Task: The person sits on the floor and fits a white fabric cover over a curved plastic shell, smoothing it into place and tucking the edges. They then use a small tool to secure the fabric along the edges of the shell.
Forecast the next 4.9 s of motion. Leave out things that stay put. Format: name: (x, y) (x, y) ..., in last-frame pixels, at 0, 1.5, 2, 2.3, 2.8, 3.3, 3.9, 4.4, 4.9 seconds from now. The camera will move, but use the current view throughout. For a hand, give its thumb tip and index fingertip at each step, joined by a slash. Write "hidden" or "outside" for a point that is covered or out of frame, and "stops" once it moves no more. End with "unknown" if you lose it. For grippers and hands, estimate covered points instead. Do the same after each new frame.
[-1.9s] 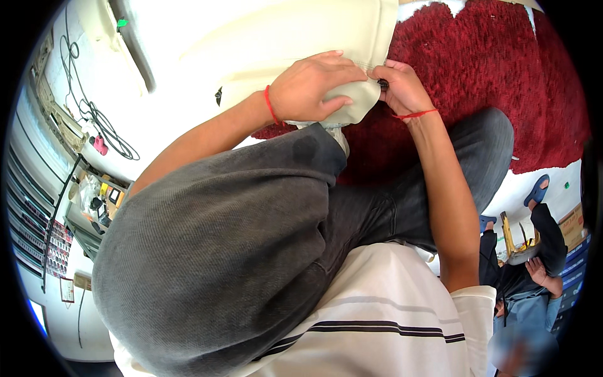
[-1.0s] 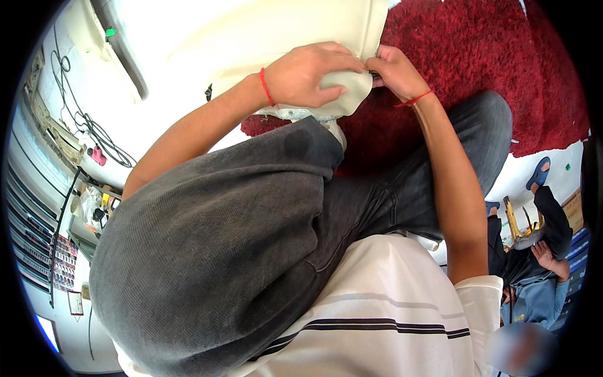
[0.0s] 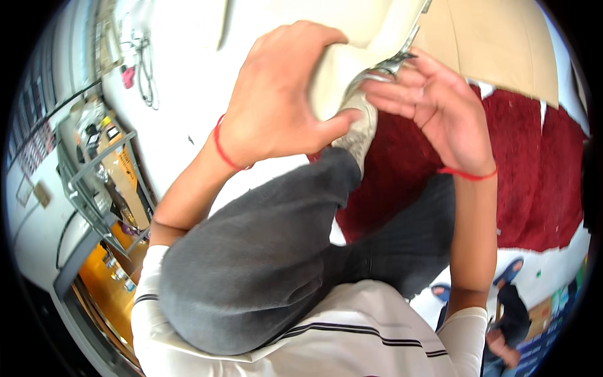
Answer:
cream fabric-covered curved plastic shell: (325, 19) (338, 99) (335, 99) (336, 102) (326, 106) (356, 98) (369, 72) (418, 82) (415, 53)
left hand: (349, 107)/(350, 42) (355, 153)/(355, 143) (358, 141)/(355, 134) (358, 150)/(359, 140) (360, 154)/(367, 143) (373, 104)/(371, 89) (391, 106)/(376, 97) (367, 31)/(343, 21) outside
right hand: (417, 84)/(380, 49) (369, 136)/(364, 131) (369, 136)/(364, 129) (371, 133)/(364, 127) (369, 133)/(364, 123) (406, 126)/(403, 121) (398, 123)/(396, 123) (486, 138)/(479, 134) (563, 81)/(553, 68)

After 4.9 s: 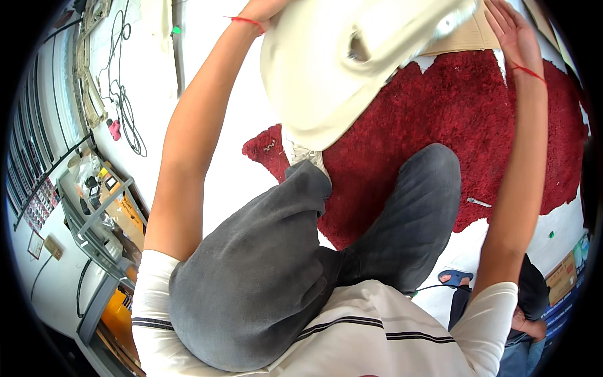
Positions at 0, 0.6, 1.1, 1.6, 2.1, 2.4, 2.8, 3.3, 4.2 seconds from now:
cream fabric-covered curved plastic shell: (339, 52) (399, 44) (374, 45) (375, 52) (370, 53) (368, 51) (369, 54) (371, 53) (380, 51)
left hand: outside (338, 6)/(341, 10) (327, 62)/(332, 57) (420, 80)/(436, 70) (421, 90)/(442, 80) (421, 91)/(442, 82) (440, 90)/(461, 81) stops
right hand: (509, 16)/(496, 8) (466, 134)/(458, 131) (474, 140)/(469, 134) (429, 106)/(435, 100) (426, 104)/(432, 113) (441, 107)/(451, 128) (420, 108)/(433, 124) (452, 100)/(462, 115) (467, 85)/(476, 101)

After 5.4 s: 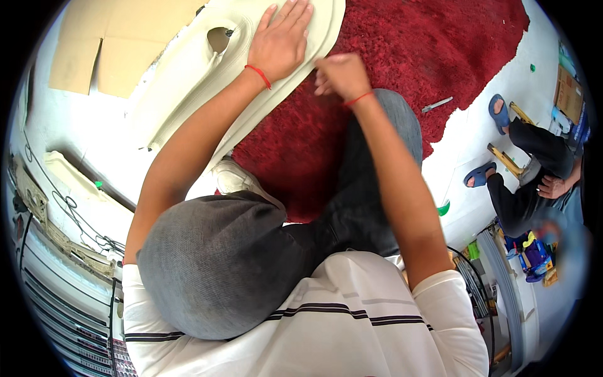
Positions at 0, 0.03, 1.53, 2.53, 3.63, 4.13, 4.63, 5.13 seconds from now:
cream fabric-covered curved plastic shell: (229, 64) (229, 65) (237, 61) (203, 82) (202, 74) stops
left hand: (300, 35)/(308, 4) (299, 35)/(308, 5) (338, 23)/outside (299, 69)/(305, 38) unknown
right hand: (315, 60)/(317, 73) (306, 72)/(309, 85) outside (314, 54)/(331, 59) (316, 32)/(333, 40) (315, 40)/(337, 47) (314, 22)/(340, 22) (275, 10)/(285, 0)

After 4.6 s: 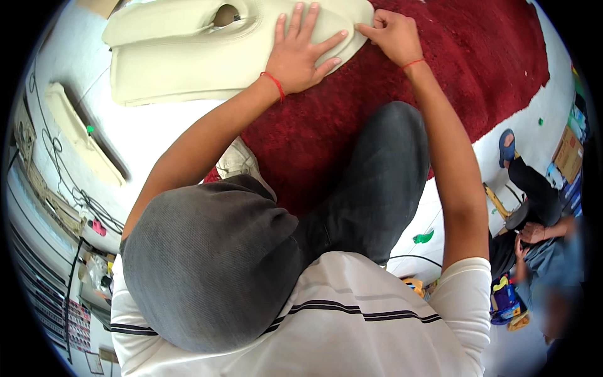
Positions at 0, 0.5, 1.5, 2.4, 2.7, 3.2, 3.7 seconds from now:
left hand: (340, 58)/(351, 32) (339, 61)/(351, 36) (313, 57)/(303, 15) (295, 51)/outside (296, 52)/outside (295, 49)/(284, 1) (318, 49)/(314, 8)
right hand: (359, 24)/(383, 32) (328, 1)/outside outside outside outside/(339, 3) (357, 36)/(382, 38) (358, 35)/(370, 33)

